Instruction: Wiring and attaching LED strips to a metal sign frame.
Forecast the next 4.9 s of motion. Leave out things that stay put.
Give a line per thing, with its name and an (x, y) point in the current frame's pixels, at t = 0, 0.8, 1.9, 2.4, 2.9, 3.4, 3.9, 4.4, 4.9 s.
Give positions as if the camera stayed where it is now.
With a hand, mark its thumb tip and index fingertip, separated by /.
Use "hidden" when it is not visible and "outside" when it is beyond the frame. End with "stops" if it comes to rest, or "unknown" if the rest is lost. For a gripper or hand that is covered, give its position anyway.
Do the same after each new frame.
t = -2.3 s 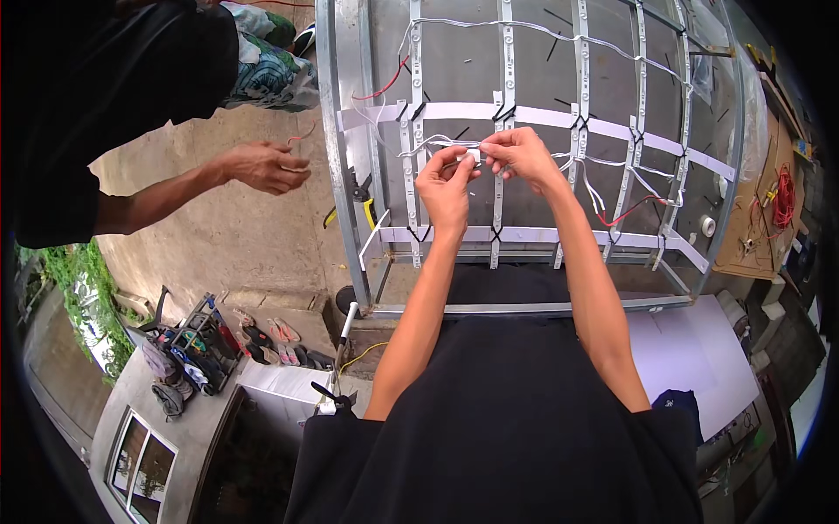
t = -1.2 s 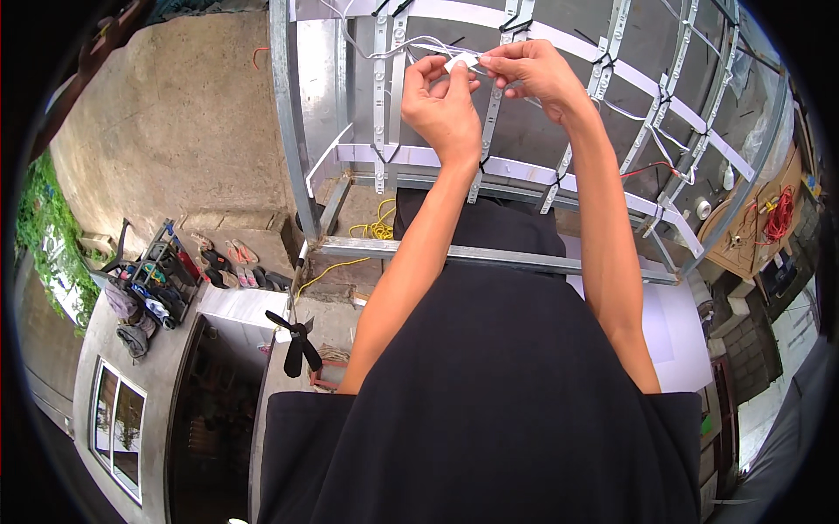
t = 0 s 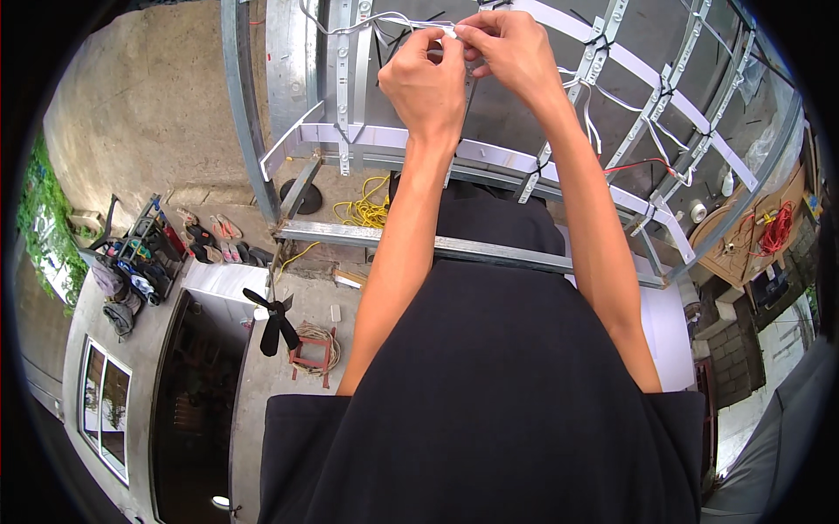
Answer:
left hand: (452, 37)/(443, 31) (447, 31)/(442, 24) (453, 42)/(427, 32) (449, 37)/(430, 33) (445, 34)/(440, 15) (445, 29)/(443, 17) (433, 27)/(432, 11) (432, 29)/(417, 8) (435, 33)/(417, 5)

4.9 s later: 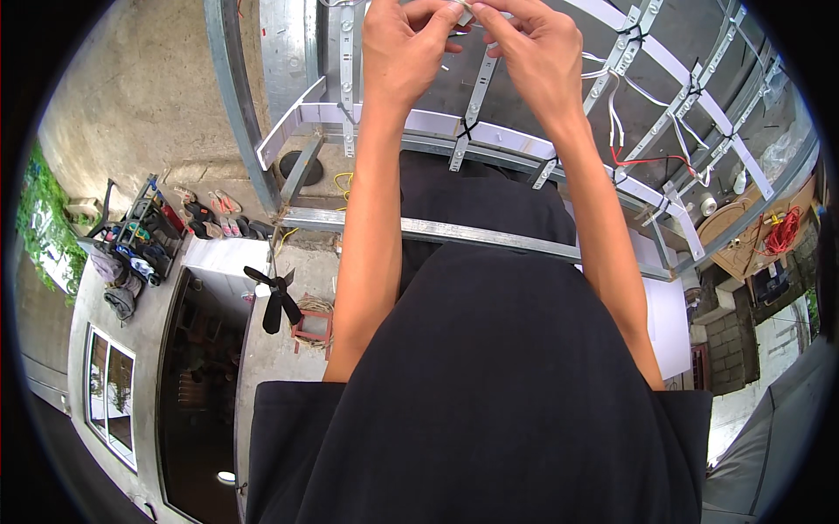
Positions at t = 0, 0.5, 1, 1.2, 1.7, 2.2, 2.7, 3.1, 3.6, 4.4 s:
small piece of white tape: (464, 14) (466, 13) (470, 7) (469, 7) (471, 8) (474, 10) (478, 12) (482, 15) (479, 19) (458, 25)
left hand: (452, 6)/outside (456, 10)/outside (464, 7)/outside (459, 6)/outside (463, 6)/outside (464, 7)/outside (461, 7)/(457, 2) (464, 16)/(466, 2) (467, 29)/(464, 20) (449, 17)/outside
right hand: (481, 1)/(471, 2) (480, 4)/(463, 12) (482, 1)/(465, 14) (480, 0)/(465, 16) outside/(472, 10) outside/(467, 14) (473, 4)/(467, 10) (477, 5)/(469, 13) (472, 9)/(467, 20) (468, 14)/(461, 13)

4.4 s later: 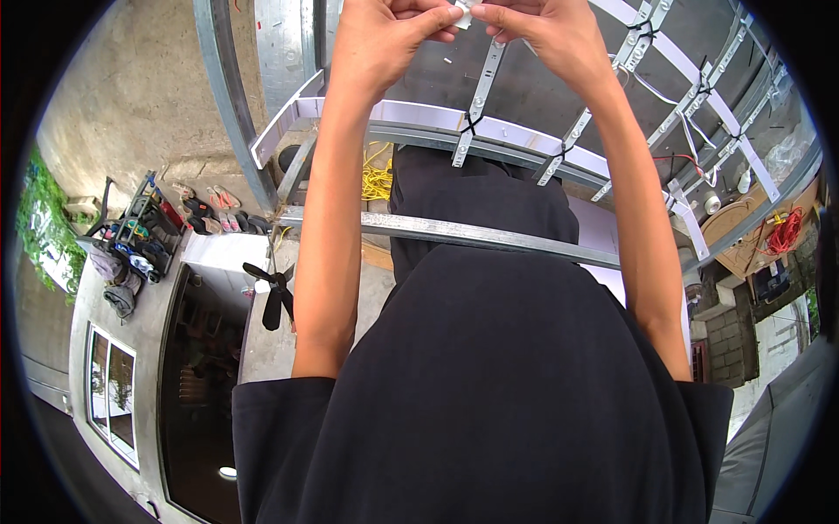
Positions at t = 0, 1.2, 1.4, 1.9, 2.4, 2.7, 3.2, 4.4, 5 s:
left hand: (453, 8)/outside outside (459, 3)/outside (459, 11)/outside (459, 17)/outside outside (446, 2)/outside (453, 12)/outside (451, 4)/outside

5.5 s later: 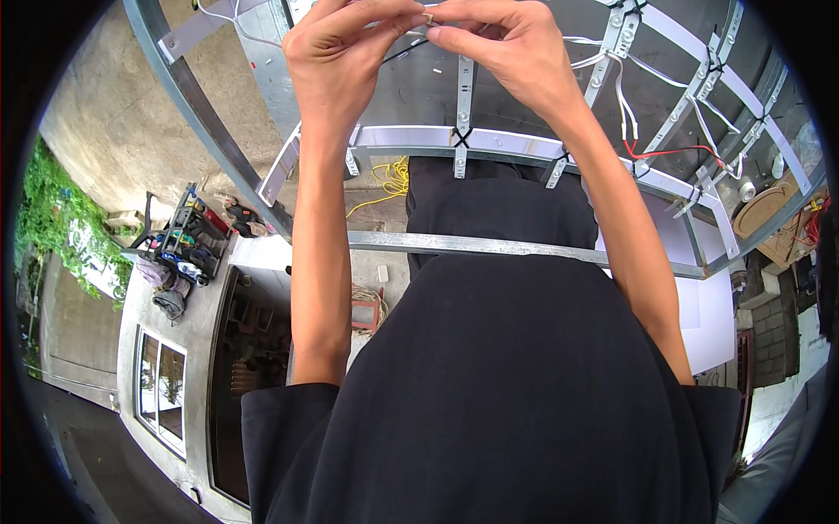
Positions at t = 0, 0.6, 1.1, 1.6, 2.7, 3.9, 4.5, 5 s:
small piece of white tape: (429, 17) (425, 9) (430, 12) (426, 36) (417, 39) (418, 50) (429, 42) (425, 23)
pair of white wires: hidden hidden hidden (399, 29) (390, 22) (387, 25) (401, 27) (385, 18)
left hand: (408, 19)/(408, 5) (416, 22)/outside (411, 16)/outside (399, 25)/outside (420, 39)/(423, 39) (410, 45)/(416, 46) (393, 11)/(422, 35) (402, 18)/(421, 31)

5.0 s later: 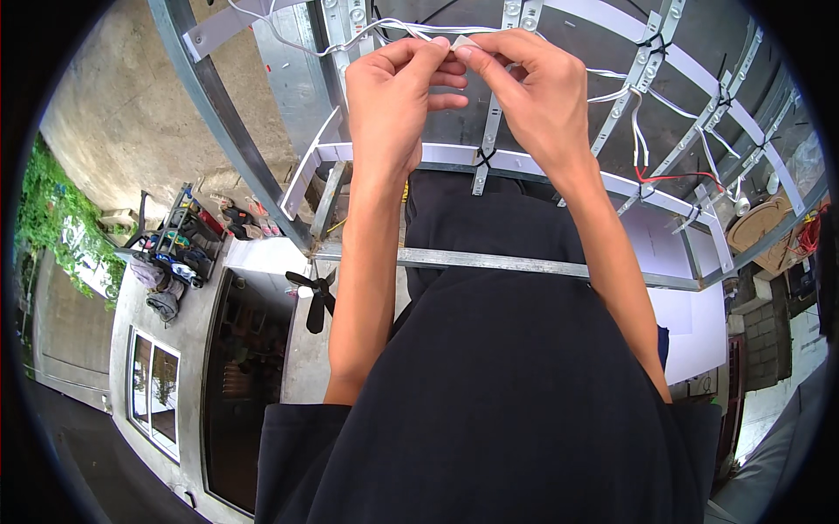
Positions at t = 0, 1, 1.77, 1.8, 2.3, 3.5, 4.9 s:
small piece of white tape: (461, 43) (454, 38) (456, 36) (456, 36) (457, 38) (458, 31) (461, 61)
pair of white wires: (421, 34) (421, 24) (424, 24) (424, 24) (426, 24) (431, 20) (430, 37)
left hand: (440, 36)/(456, 51) (441, 35)/(457, 47) (440, 33)/(459, 46) (441, 33)/(460, 46) (444, 34)/(459, 41) (452, 37)/(462, 42) (453, 61)/(458, 65)
right hand: (465, 52)/(468, 42) (465, 36)/(468, 36) (472, 46)/(464, 32) (471, 47)/(464, 33) (464, 46)/(461, 31) (474, 31)/(471, 23) (473, 58)/(465, 43)

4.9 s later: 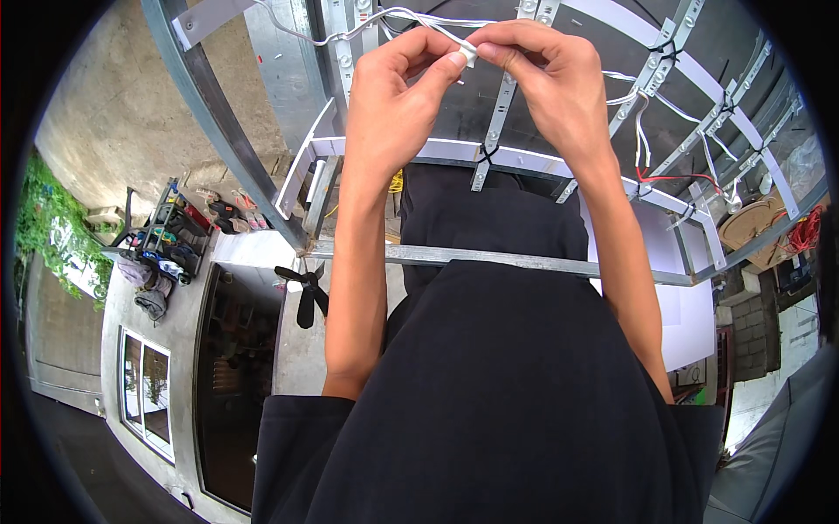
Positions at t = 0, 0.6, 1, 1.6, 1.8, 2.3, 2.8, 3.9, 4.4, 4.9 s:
small piece of white tape: (468, 55) (471, 64) (471, 51) (473, 41) (470, 38) (470, 39) (469, 32) (466, 24) (494, 4) (496, 2)
pair of white wires: (437, 29) (436, 34) (438, 32) (436, 23) (436, 22) (438, 23) (432, 17) (432, 10) outside outside
left hand: (461, 55)/(465, 59) (463, 64)/(469, 70) (465, 51)/(468, 61) (459, 30)/(467, 39) (460, 30)/(468, 38) (460, 34)/(470, 40) (459, 30)/(470, 30) (424, 44)/(436, 41) (424, 108)/(431, 99) (409, 124)/(410, 114)
right hand: (481, 52)/(473, 36) (471, 74)/(469, 48) (485, 62)/(472, 38) (477, 49)/(479, 30) (477, 46)/(479, 34) (478, 40)/(480, 34) (482, 37)/(481, 20) (475, 36)/(486, 25) (506, 5)/(506, 4) (502, 11)/(509, 5)

